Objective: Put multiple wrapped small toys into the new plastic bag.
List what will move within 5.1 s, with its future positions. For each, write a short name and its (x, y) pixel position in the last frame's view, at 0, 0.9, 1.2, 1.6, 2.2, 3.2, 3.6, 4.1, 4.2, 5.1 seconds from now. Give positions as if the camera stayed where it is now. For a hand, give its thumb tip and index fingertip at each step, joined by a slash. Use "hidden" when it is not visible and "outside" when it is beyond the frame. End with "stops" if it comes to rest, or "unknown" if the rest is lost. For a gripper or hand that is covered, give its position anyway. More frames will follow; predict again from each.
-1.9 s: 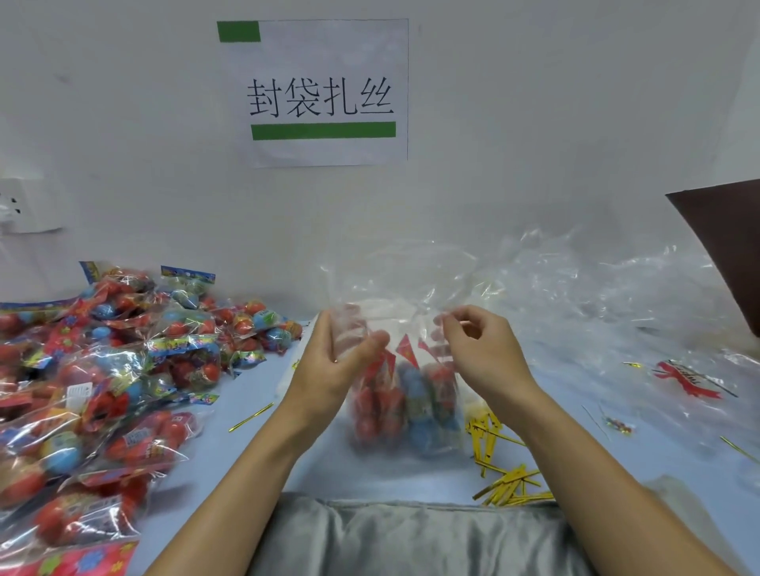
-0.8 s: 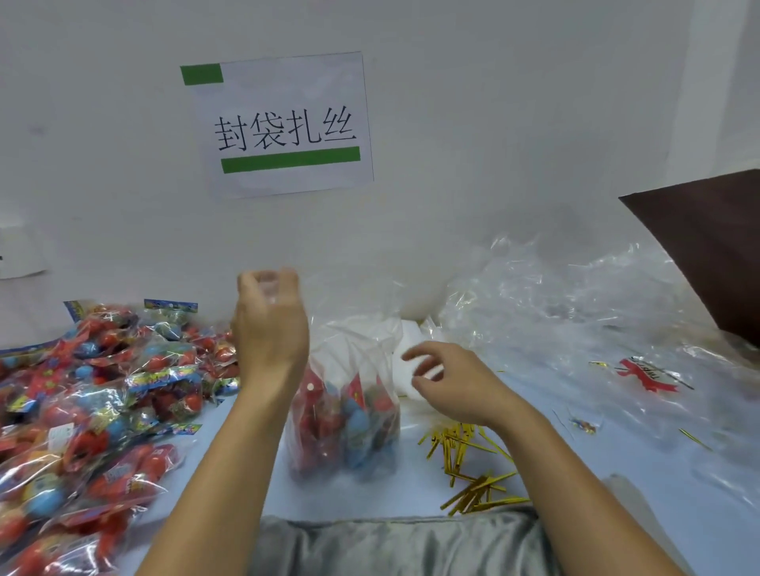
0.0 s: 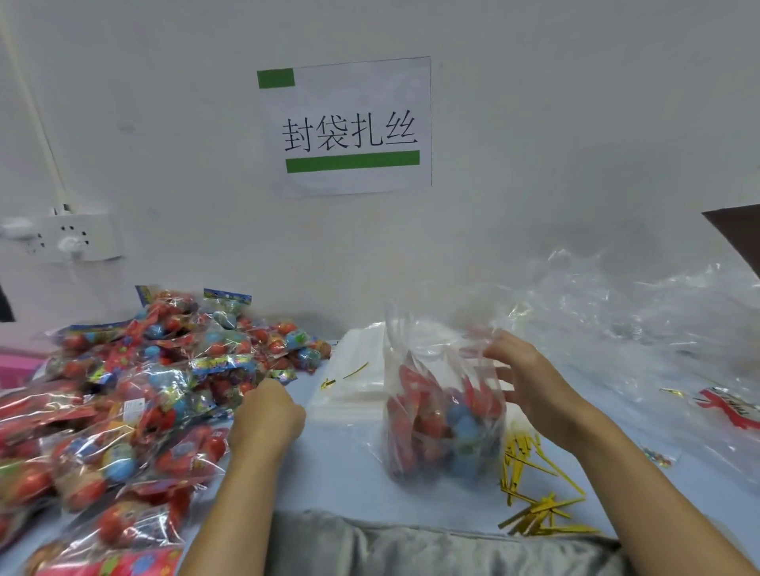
clear plastic bag of toys: (444, 406) (441, 401) (442, 402) (440, 401) (441, 399) (438, 400) (427, 395) (421, 394) (421, 394) (427, 408)
golden twist tie: (328, 384) (328, 384) (328, 384) (342, 362) (369, 321) (341, 392) (327, 426) (327, 426) (327, 426) hidden
left hand: (277, 414)/(282, 420) (307, 395)/(316, 402) (315, 408)/(324, 362) (323, 397)/(333, 397) (361, 324)/(370, 329) (454, 400)/(435, 342) (446, 387)/(442, 351) (474, 390)/(448, 349) (462, 376)/(441, 352) (437, 346)/(439, 352)
right hand: (474, 348)/(455, 334) (469, 341)/(449, 336) (466, 340)/(447, 342) (465, 342)/(445, 339) (504, 306)/(492, 288) (447, 429)/(426, 351) (431, 402)/(395, 349) (420, 399)/(394, 371) (422, 406)/(398, 389) (401, 418)/(400, 396)

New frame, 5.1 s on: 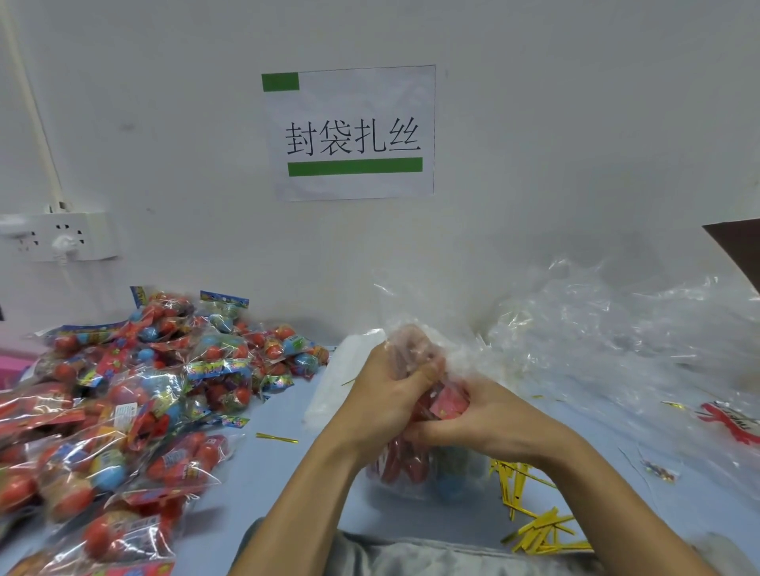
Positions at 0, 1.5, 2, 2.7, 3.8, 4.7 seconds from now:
clear plastic bag of toys: (430, 418) (432, 431) (429, 434) (455, 417) (437, 445) (460, 390)
left hand: (441, 354)/(442, 360) (438, 353)/(442, 343) (443, 353)/(436, 341) (427, 367)/(445, 371) (454, 370)/(465, 343) (440, 336)/(393, 318)
right hand: (404, 428)/(401, 405) (398, 431)/(398, 415) (403, 407)/(435, 422) (435, 367)/(429, 379) (417, 414)/(404, 419) (493, 323)/(458, 324)

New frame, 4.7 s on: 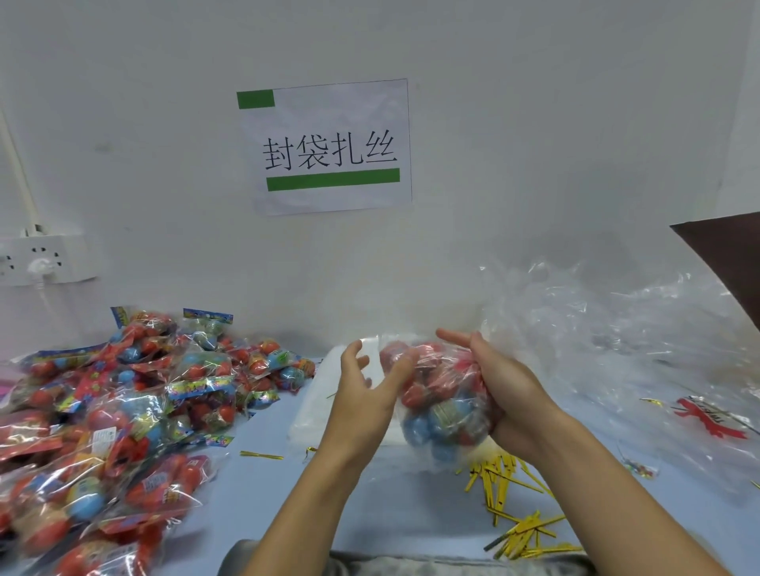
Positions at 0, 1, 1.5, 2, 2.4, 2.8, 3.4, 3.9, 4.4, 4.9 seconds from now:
clear plastic bag of toys: (439, 398) (446, 382) (418, 394) (415, 416) (460, 391) (429, 406) (413, 443) (388, 444) (389, 435) (393, 433)
left hand: (415, 346)/(372, 329) (402, 378)/(414, 353) (417, 378)/(414, 359) (380, 348)/(425, 385) (470, 454)/(456, 362) (405, 413)/(415, 374) (441, 384)/(438, 375) (386, 359)/(380, 357) (324, 374)/(345, 382) (291, 442)/(296, 437)
right hand: (470, 330)/(436, 333) (494, 338)/(459, 334) (453, 350)/(445, 374) (428, 341)/(396, 349) (496, 346)/(467, 341) (431, 354)/(419, 375) (420, 414)/(401, 421) (376, 380)/(385, 384) (390, 381)/(384, 396) (389, 380)/(386, 394)

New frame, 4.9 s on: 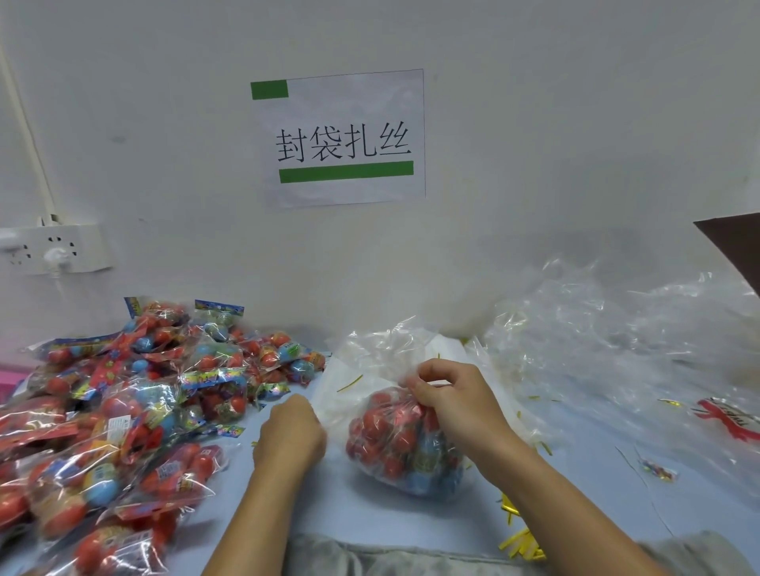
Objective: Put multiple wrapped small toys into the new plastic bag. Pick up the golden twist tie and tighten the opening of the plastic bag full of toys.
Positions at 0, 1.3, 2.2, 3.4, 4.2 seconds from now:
clear plastic bag of toys: (406, 428) (416, 429) (415, 432) (424, 432) (430, 430)
left hand: (302, 434)/(307, 430) (426, 381)/(429, 382) (413, 367)/(427, 390) (410, 362)/(422, 377) (428, 381)/(429, 377)
right hand: (403, 375)/(400, 388) (420, 380)/(410, 388) (401, 376)/(411, 376) (419, 375)/(420, 365) (424, 382)/(438, 361)

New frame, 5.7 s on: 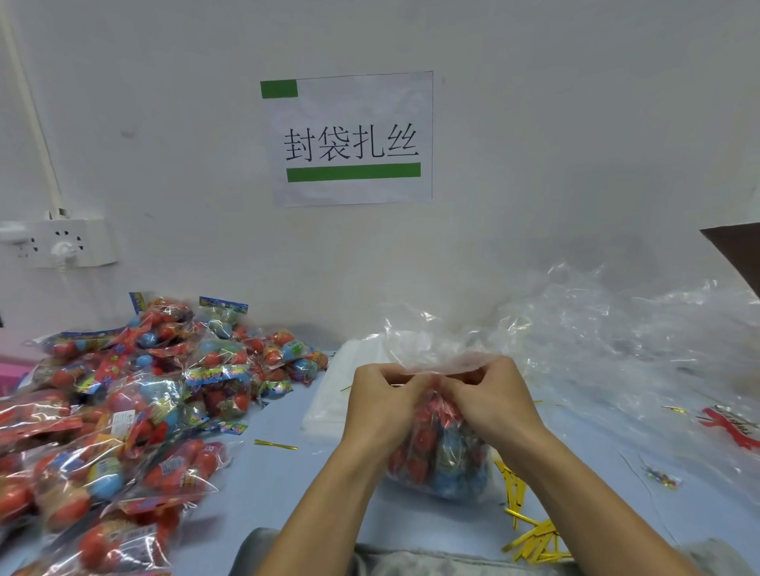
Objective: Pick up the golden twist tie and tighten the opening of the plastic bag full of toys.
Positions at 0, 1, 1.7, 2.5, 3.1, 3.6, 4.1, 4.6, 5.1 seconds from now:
golden twist tie: hidden hidden (436, 379) hidden hidden hidden (430, 379) (433, 383) (418, 379)
left hand: (434, 375)/(438, 374) (427, 376)/(439, 375) (422, 372)/(436, 376) (437, 378)/(440, 381) (443, 382)/(455, 381) (420, 377)/(446, 374) (413, 374)/(417, 361) (424, 379)/(437, 382) (423, 368)/(423, 368)
right hand: (426, 379)/(426, 381) (434, 374)/(436, 388) (435, 372)/(437, 383) (439, 374)/(442, 381) (446, 374)/(437, 379) (432, 369)/(431, 384) (436, 364)/(429, 378) (436, 365)/(430, 382) (437, 393)/(438, 398)

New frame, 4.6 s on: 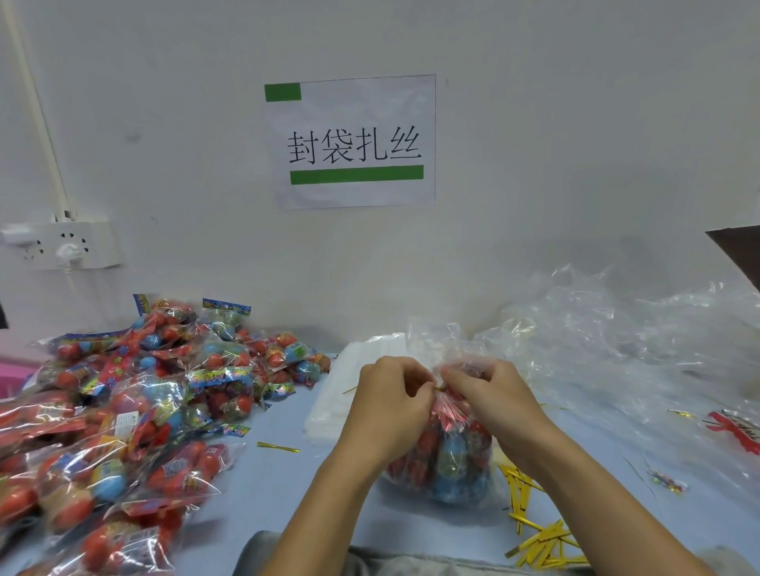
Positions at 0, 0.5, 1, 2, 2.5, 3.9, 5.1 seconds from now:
clear plastic bag of toys: (445, 436) (445, 438) (446, 441) (431, 442) (434, 441) (438, 435) (442, 439)
golden twist tie: (436, 386) (421, 382) (422, 383) (425, 386) hidden (428, 383) (431, 389)
left hand: (427, 381)/(440, 385) (427, 371)/(426, 370) (422, 374)/(426, 372) (416, 380)/(426, 389) (428, 385)/(442, 386) (422, 387)/(426, 374) (427, 374)/(438, 387)
right hand: (439, 367)/(433, 384) (440, 396)/(442, 401) (431, 395)/(440, 396) (427, 374)/(421, 387) (426, 382)/(430, 385) (435, 376)/(434, 373) (432, 392)/(436, 370)

